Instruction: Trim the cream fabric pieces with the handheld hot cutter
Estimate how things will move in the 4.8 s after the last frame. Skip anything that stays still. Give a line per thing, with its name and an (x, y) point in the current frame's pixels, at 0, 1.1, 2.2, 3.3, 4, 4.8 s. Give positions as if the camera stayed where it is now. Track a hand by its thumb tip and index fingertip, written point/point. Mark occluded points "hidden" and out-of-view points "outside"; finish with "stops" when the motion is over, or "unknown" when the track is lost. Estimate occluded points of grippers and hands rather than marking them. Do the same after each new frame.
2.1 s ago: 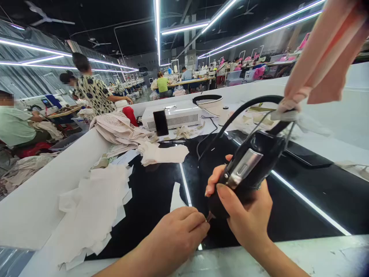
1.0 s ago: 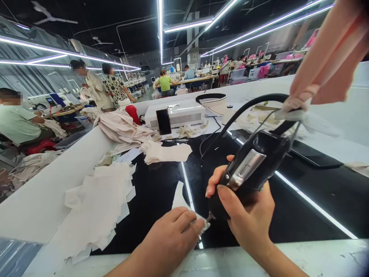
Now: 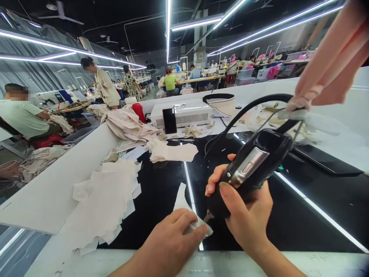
black handheld hot cutter: (249, 169) (233, 164) (231, 164) (234, 170) (234, 170) (222, 162)
cream fabric piece: (188, 214) (190, 223) (188, 232) (185, 233) (184, 235) (188, 234)
left hand: (196, 232)/(207, 227) (198, 233)/(207, 228) (194, 239)/(200, 224) (195, 234)/(196, 221) (187, 229)/(191, 222) (191, 231)/(193, 222)
right hand: (214, 176)/(228, 175) (203, 173)/(216, 167) (201, 173)/(213, 170) (201, 179)/(214, 174) (204, 178)/(217, 163) (197, 168)/(209, 155)

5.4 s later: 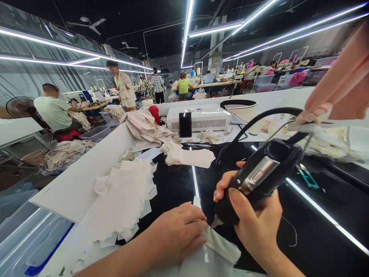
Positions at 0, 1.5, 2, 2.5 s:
black handheld hot cutter: (258, 178) (238, 172) (235, 168) (236, 169)
left hand: (208, 240)/(209, 233) (198, 238)/(205, 228) (200, 238)/(205, 229) (199, 222)/(201, 219)
right hand: (223, 183)/(238, 174) (210, 176)/(225, 174) (208, 172)/(221, 169) (208, 173)/(223, 167)

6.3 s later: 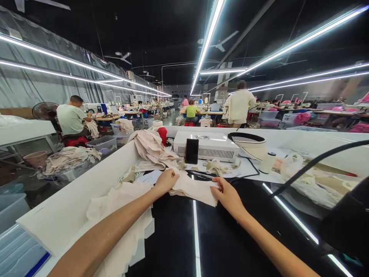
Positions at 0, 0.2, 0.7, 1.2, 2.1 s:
cream fabric piece: hidden hidden hidden (116, 233) (124, 213)
left hand: (180, 175)/(177, 172) (180, 174)/(177, 170) (189, 186)/(189, 178) (143, 193)/(140, 194) (130, 201)/(126, 194)
right hand: (209, 182)/(212, 178) (212, 186)/(211, 180) (205, 194)/(201, 190) (176, 246)/(171, 240) (171, 238)/(165, 243)

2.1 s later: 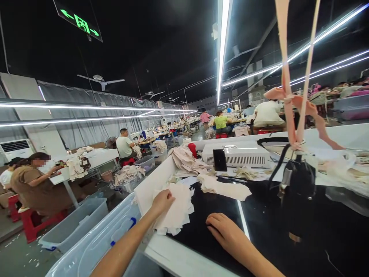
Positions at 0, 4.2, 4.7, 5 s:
black handheld hot cutter: (298, 194) hidden hidden (297, 184)
cream fabric piece: (173, 206) (226, 259) (237, 264) (233, 263)
left hand: (176, 198)/(172, 194) (265, 276)/outside (282, 273)/(277, 275) (279, 266)/(278, 267)

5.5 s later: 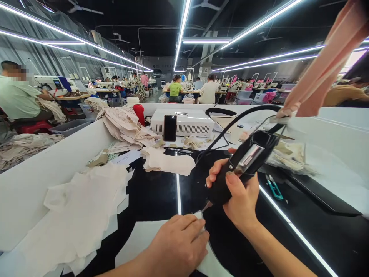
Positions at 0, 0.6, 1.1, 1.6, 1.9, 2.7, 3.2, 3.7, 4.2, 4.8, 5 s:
black handheld hot cutter: (242, 165) (233, 163) (234, 163) (233, 166) (233, 166) (234, 167) (235, 167) (234, 168) (231, 169) (253, 166) (260, 175)
cream fabric piece: (167, 248) (168, 247) (167, 247) (166, 247) (166, 247) (165, 248) (166, 249) (166, 249) (167, 249) (166, 231) (165, 232)
left hand: (210, 241)/(207, 235) (206, 240)/(206, 233) (206, 240)/(205, 233) (204, 242)/(204, 233) (204, 243)/(203, 230) (204, 242)/(202, 231) (204, 240)/(204, 231) (203, 239)/(203, 232) (202, 241)/(201, 235) (192, 222)/(191, 216) (197, 225)/(195, 214)
right hand: (223, 169)/(227, 158) (215, 165)/(219, 161) (218, 167)/(220, 159) (218, 171)/(220, 157) (215, 171)/(217, 159) (215, 170)/(220, 160) (216, 170)/(221, 162) (212, 170)/(219, 160) (209, 173)/(217, 159) (229, 169)/(237, 159) (236, 176)/(241, 165)

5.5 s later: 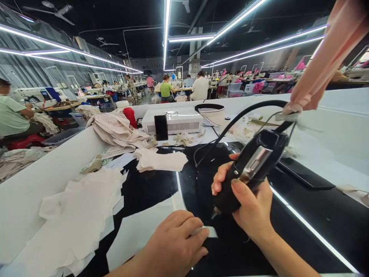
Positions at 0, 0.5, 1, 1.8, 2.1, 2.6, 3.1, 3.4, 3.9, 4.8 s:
black handheld hot cutter: (251, 169) (260, 174) (254, 175) (255, 174) (255, 174) (255, 176) (261, 181) (258, 182) (256, 180) (261, 180)
left hand: (209, 248)/(208, 234) (209, 250)/(207, 232) (210, 250)/(208, 232) (209, 248)/(205, 229) (209, 248)/(205, 229) (208, 250)/(205, 228) (210, 248)/(206, 228) (207, 243)/(204, 227) (207, 241)/(203, 230) (209, 245)/(207, 229)
right hand: (228, 176)/(230, 159) (235, 184)/(234, 164) (232, 187)/(232, 166) (230, 182)/(232, 164) (231, 184)/(233, 164) (227, 184)/(231, 165) (235, 188)/(237, 168) (231, 185)/(234, 170) (232, 182)/(235, 169) (233, 186)/(237, 169)

